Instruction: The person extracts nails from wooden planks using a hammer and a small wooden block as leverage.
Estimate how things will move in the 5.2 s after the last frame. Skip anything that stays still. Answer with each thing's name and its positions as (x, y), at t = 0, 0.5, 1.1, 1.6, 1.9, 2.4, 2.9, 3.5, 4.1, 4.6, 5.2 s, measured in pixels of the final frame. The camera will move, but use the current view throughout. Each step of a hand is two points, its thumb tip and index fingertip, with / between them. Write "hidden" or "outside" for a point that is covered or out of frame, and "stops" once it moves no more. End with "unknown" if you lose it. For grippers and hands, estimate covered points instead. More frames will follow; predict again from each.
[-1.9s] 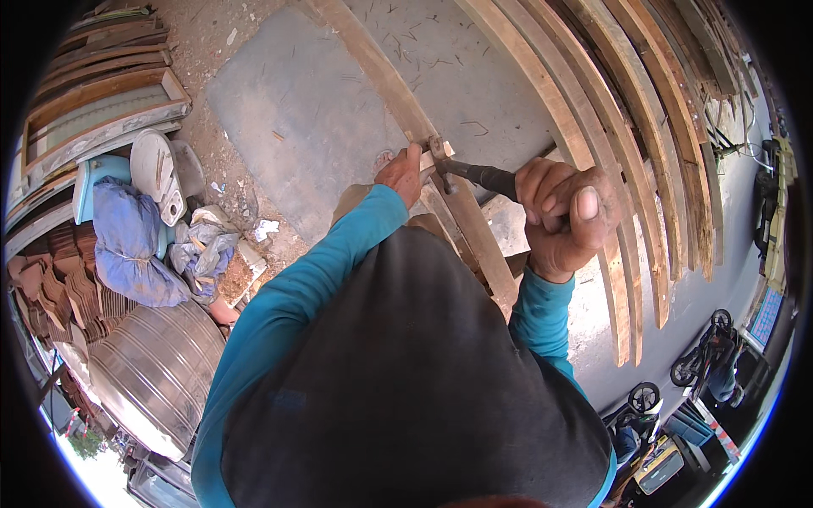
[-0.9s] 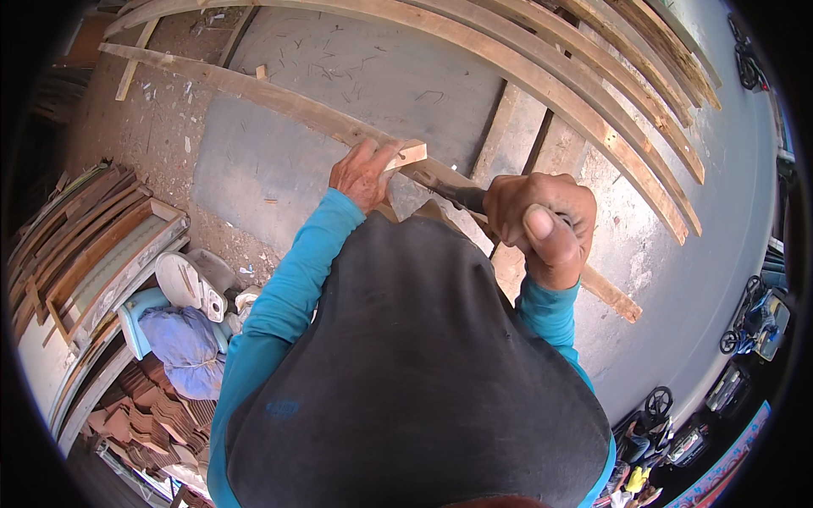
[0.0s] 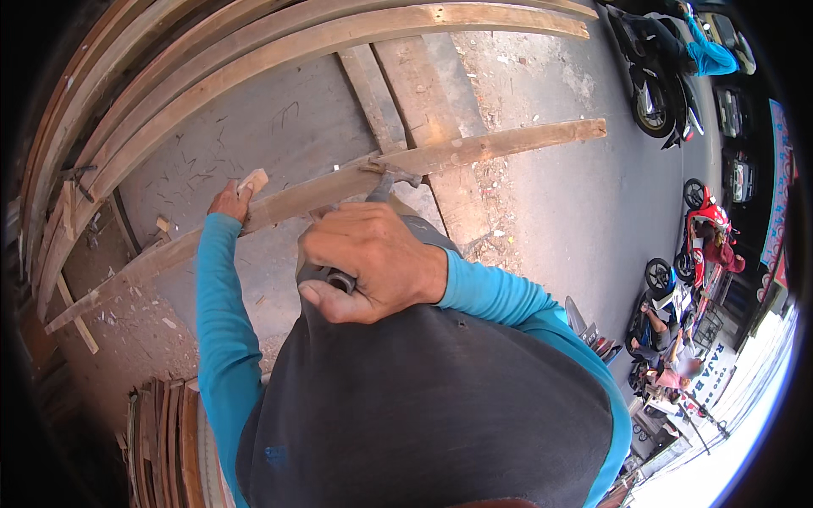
claw hammer with black handle: (376, 198) (278, 332) (261, 345) (216, 346) (180, 309) (242, 386) (261, 406) (267, 404) (283, 330) (246, 403) (288, 423)
small wooden block: (252, 184) (237, 210) (246, 220) (269, 229) (255, 238) (262, 245) (274, 257) (276, 251) (280, 276) (259, 261) (295, 305)
long narrow wooden plank: (280, 207) (224, 263) (214, 281) (213, 282) (196, 293) (200, 299) (216, 315) (222, 311) (219, 341) (206, 326) (239, 326)
left hand: (248, 184)/(234, 183) (245, 222)/(232, 227) (253, 238)/(234, 227) (275, 257)/(250, 232) (264, 266)/(236, 238) (269, 281)/(244, 245) (288, 294)/(266, 256) (287, 281)/(261, 252) (284, 297)/(266, 279) (276, 276)/(247, 262) (304, 319)/(288, 307)
right hand: (313, 295)/(332, 266) (290, 399)/(315, 395) (280, 414)/(268, 412) (186, 339)/(227, 328) (96, 247)/(139, 250) (215, 399)/(252, 385) (229, 424)/(263, 405) (243, 405)/(281, 389) (191, 266)/(235, 280) (203, 413)/(241, 401) (274, 433)/(304, 410)

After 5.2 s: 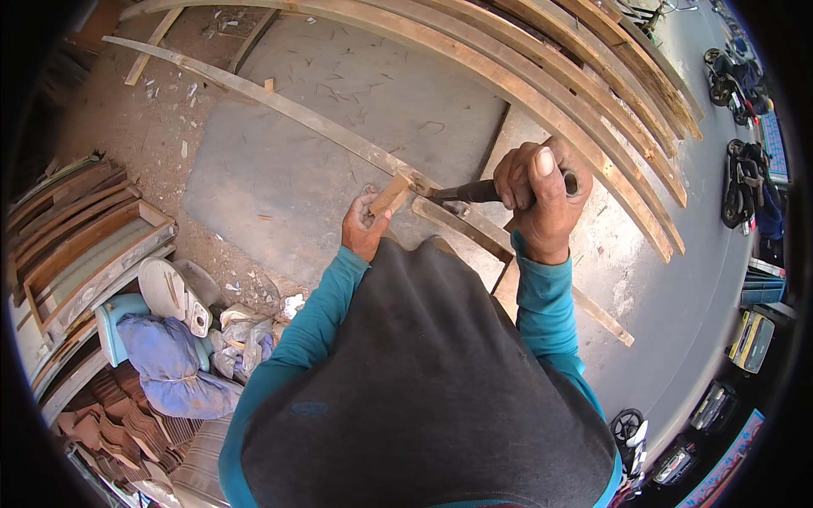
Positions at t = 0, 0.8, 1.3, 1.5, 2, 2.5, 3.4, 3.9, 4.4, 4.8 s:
claw hammer with black handle: (478, 192) (399, 118) (384, 113) (410, 135) (503, 165) (650, 239) (513, 83) (546, 309) (485, 461) (552, 402)
small wooden block: (389, 196) (419, 211) (416, 201) (419, 203) (443, 187) (470, 170) (395, 38) (388, 71) (470, 225) (509, 159)
long narrow wooden plank: (358, 147) (358, 144) (357, 145) (362, 145) (349, 139) (458, 152) (345, 52) (377, 122) (430, 213) (486, 181)
left hand: (386, 210)/(375, 194) (421, 228)/(410, 206) (423, 204)/(407, 188) (428, 210)/(412, 196) (435, 213)/(433, 201) (473, 194)/(475, 198) (373, 60)/(402, 68) (404, 89)/(387, 69) (462, 245)/(468, 219) (512, 175)/(499, 155)
right hand: (548, 153)/(538, 183) (319, 29)/(363, 67) (289, 30)/(322, 62) (340, 32)/(378, 75) (455, 130)/(471, 165) (650, 227)/(637, 242) (509, 50)/(495, 82) (559, 297)/(537, 324) (515, 444)/(493, 450) (577, 401)/(555, 406)

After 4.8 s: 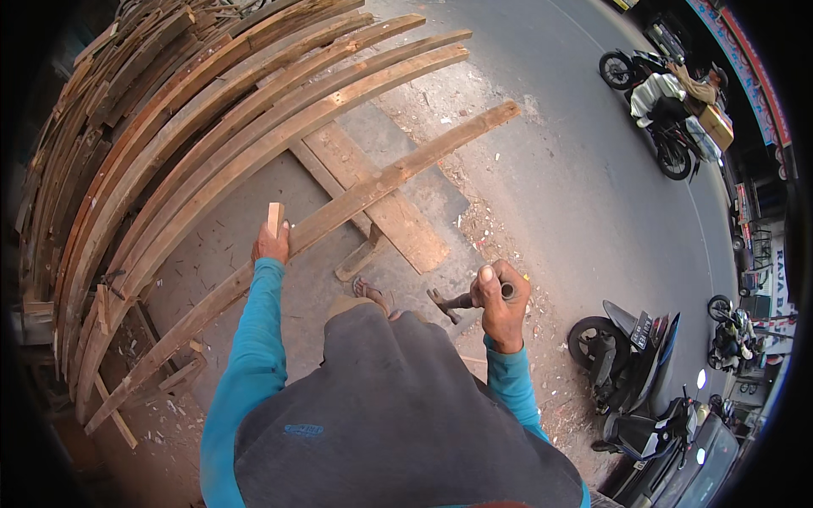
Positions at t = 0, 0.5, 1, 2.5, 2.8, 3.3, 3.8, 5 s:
claw hammer with black handle: (467, 300) (368, 130) (310, 60) (439, 118) (446, 132) (452, 148) (441, 176) (412, 111)
small wooden block: (274, 220) (269, 208) (267, 198) (266, 184) (267, 177) (283, 167) (289, 162) (284, 201)
long narrow wooden plank: (286, 246) (278, 229) (275, 217) (281, 200) (282, 195) (296, 185) (303, 180) (298, 230)
left hand: (286, 223)/(272, 225) (279, 210)/(268, 216) (275, 197)/(266, 204) (276, 181)/(266, 190) (276, 175)/(266, 182) (290, 163)/(282, 175) (296, 158)/(288, 170) (291, 202)/(281, 213)
right hand: (486, 267)/(486, 292) (359, 91)/(375, 113) (286, 59)/(307, 67) (479, 62)/(473, 71) (488, 83)/(483, 93) (483, 109)/(476, 117) (464, 130)/(458, 133) (407, 45)/(411, 58)

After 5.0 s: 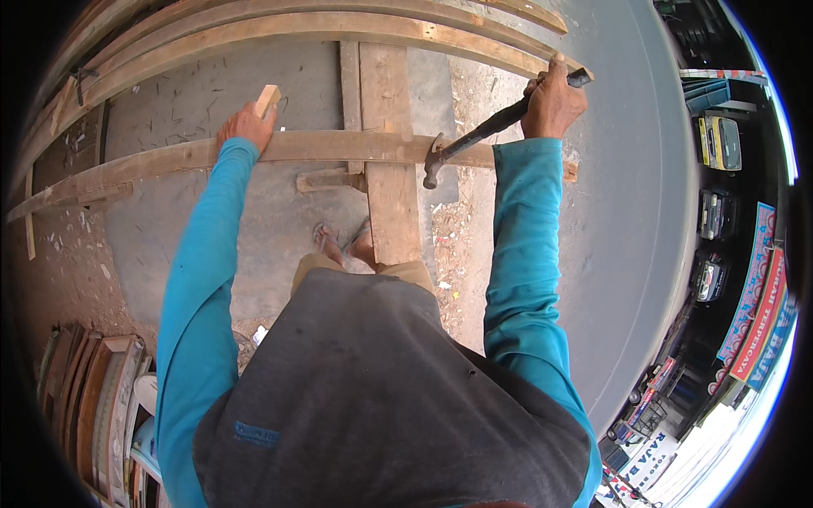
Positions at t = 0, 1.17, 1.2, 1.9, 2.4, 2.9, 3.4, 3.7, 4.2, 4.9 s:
claw hammer with black handle: (493, 126) (385, 125) (383, 128) (484, 149) (463, 132) (476, 134) (469, 139) (507, 132) (525, 129) (507, 89)
long narrow wooden plank: (260, 146) (307, 145) (307, 144) (303, 163) (302, 156) (296, 152) (291, 160) (289, 155) (285, 152) (293, 147)
left hand: (272, 109)/(255, 113) (303, 107)/(289, 100) (304, 106)/(293, 98) (294, 130)/(278, 141) (290, 117)/(275, 116) (291, 113)/(276, 114) (286, 117)/(269, 121) (283, 116)/(264, 116) (281, 106)/(262, 108) (289, 100)/(269, 105)
right hand: (560, 57)/(549, 73) (370, 149)/(381, 132) (368, 153)/(378, 135) (498, 82)/(499, 103) (424, 76)/(443, 91) (452, 79)/(467, 93) (460, 56)/(473, 84) (548, 66)/(552, 91) (595, 78)/(587, 97) (496, 17)/(496, 40)

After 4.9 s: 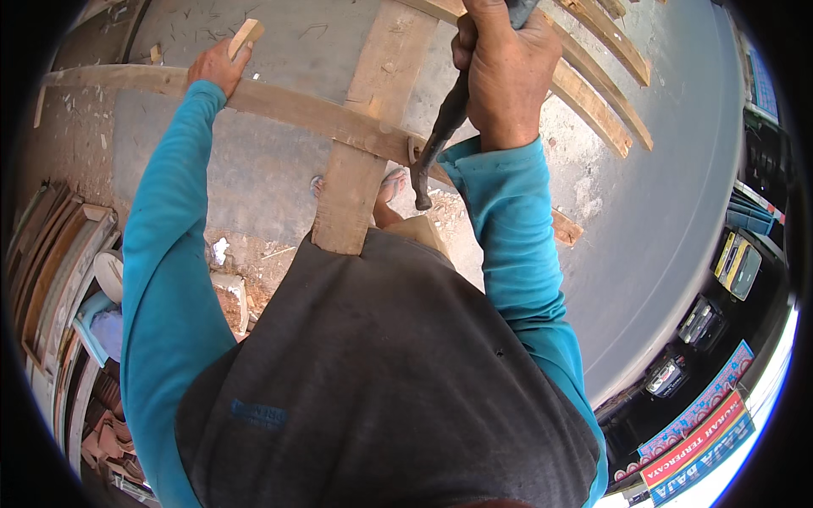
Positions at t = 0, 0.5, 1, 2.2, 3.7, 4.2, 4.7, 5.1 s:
claw hammer with black handle: (453, 108) (497, 131) (491, 172) (440, 186) (412, 161) (429, 114) (477, 110) (414, 63)
small wooden block: (244, 38) (239, 37) (241, 16) (272, 18) (223, 33) (233, 36) (242, 41) (249, 32)
long narrow wooden plank: (241, 93) (237, 92) (231, 72) (248, 66) (210, 79) (222, 83) (231, 89) (240, 82)
left hand: (250, 43)/(235, 41) (243, 43)/(232, 43) (243, 24)/(231, 25) (275, 18)/(258, 22) (220, 43)/(211, 45) (232, 43)/(222, 45) (244, 42)/(232, 45) (249, 40)/(239, 39)
right hand: outside/(474, 25) (618, 74)/(598, 96) (618, 176)/(597, 182) (498, 185)/(489, 174) (571, 134)/(544, 159) (505, 47)/(504, 95) (441, 88)/(459, 119) (423, 69)/(447, 101)

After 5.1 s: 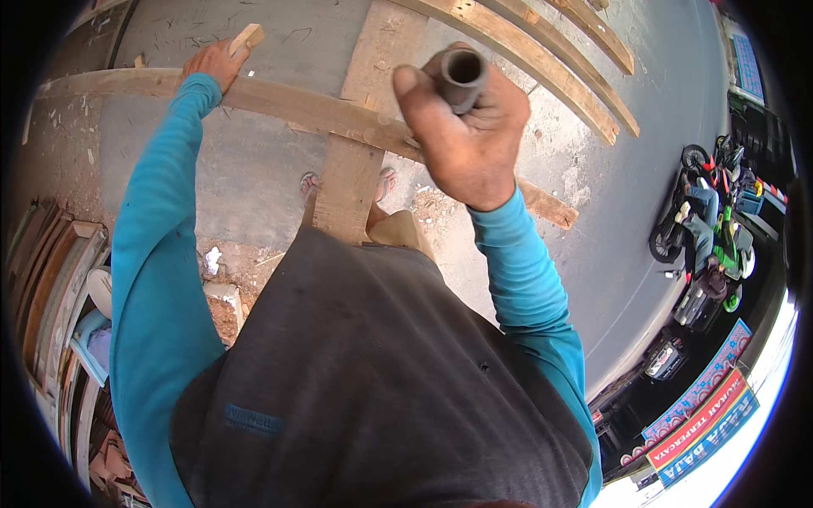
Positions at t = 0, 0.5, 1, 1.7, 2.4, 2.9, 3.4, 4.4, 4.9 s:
claw hammer with black handle: (457, 86) (448, 174) (514, 173) (515, 179) (533, 196) (505, 141) (538, 237) (509, 222) (499, 201)
small wooden block: (245, 39) (252, 40) (270, 22) (255, 38) (261, 42) (251, 28) (259, 77) (352, 60) (359, 46)
long narrow wooden plank: (238, 91) (244, 93) (254, 73) (246, 90) (251, 92) (238, 84) (224, 96) (300, 85) (319, 68)
left hand: (247, 47)/(234, 47) (258, 43)/(244, 40) (260, 38)/(242, 32) (251, 44)/(232, 41) (262, 49)/(245, 46) (250, 34)/(234, 37) (250, 102)/(241, 80) (358, 73)/(327, 42) (370, 51)/(332, 23)
right hand: (468, 94)/(487, 124) (510, 148)/(516, 160) (601, 213)/(586, 221) (602, 195)/(585, 206) (606, 160)/(583, 184) (623, 97)/(590, 111) (637, 263)/(615, 262) (570, 251)/(558, 248) (555, 218)/(548, 219)

